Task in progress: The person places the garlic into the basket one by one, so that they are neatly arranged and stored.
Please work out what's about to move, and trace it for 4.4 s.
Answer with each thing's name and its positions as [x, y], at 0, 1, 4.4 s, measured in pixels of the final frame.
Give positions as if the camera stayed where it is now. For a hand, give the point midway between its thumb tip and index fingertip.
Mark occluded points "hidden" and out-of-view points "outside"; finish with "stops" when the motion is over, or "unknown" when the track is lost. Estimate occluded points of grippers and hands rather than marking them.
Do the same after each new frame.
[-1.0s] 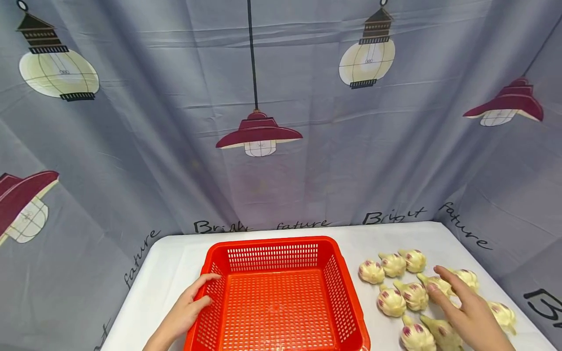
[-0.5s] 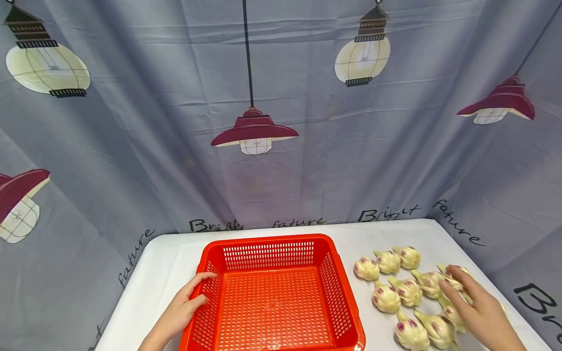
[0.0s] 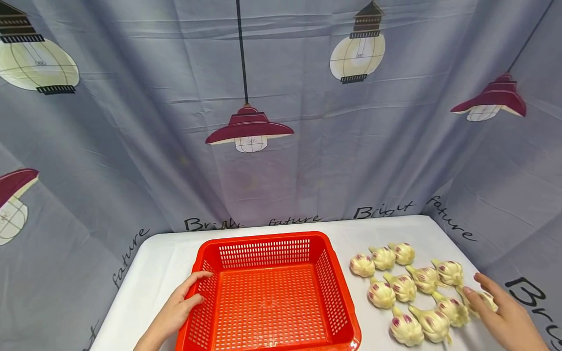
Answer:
garlic bulb with purple streaks: [482, 302] [482, 302] [491, 289]
right hand: [481, 282] [496, 292] [501, 278]

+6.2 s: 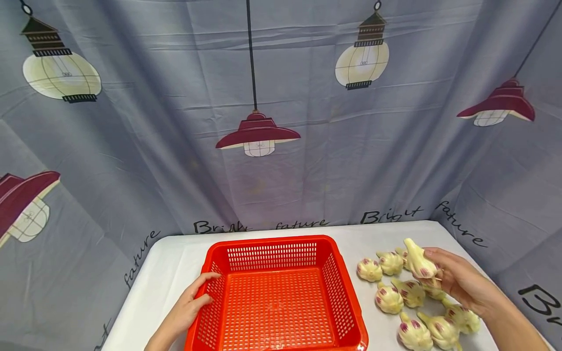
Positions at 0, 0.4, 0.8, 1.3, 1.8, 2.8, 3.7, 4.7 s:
garlic bulb with purple streaks: [421, 263] [400, 259] [380, 252] [351, 245] [324, 241] [281, 256] [267, 264] [251, 278]
right hand: [433, 253] [406, 248] [385, 243] [354, 237] [327, 233] [282, 250] [266, 262] [254, 276]

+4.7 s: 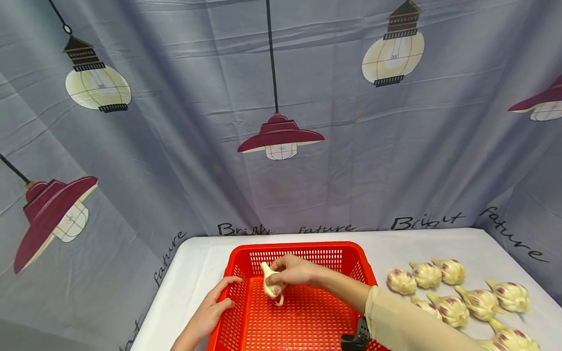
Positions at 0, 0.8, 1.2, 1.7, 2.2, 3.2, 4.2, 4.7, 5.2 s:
garlic bulb with purple streaks: [272, 284] [263, 285] [258, 288] stops
right hand: [274, 282] [266, 285] [263, 289] [262, 289] [257, 289] [260, 273] [284, 260] [302, 258] [322, 252]

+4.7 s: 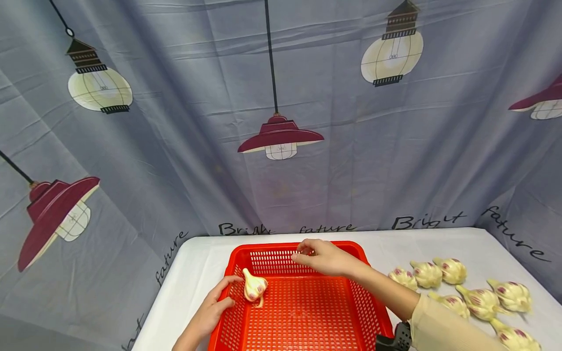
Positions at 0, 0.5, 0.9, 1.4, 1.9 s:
right hand: [302, 257] [322, 251] [351, 243] [381, 245] [413, 247]

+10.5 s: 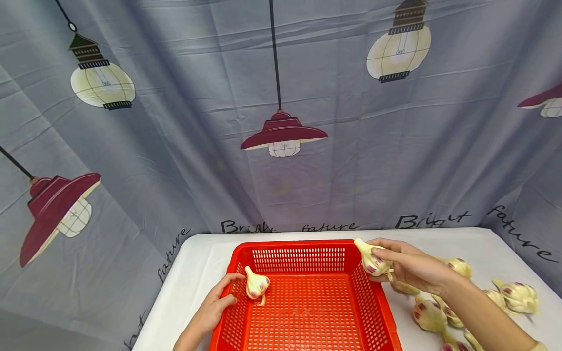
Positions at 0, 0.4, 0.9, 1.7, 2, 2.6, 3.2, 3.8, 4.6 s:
garlic bulb with purple streaks: [374, 260] [354, 257] [330, 260] [300, 281] [296, 287] [286, 286] [280, 281] stops
right hand: [374, 251] [353, 250] [328, 256] [298, 282] [294, 289] [286, 289] [282, 284] stops

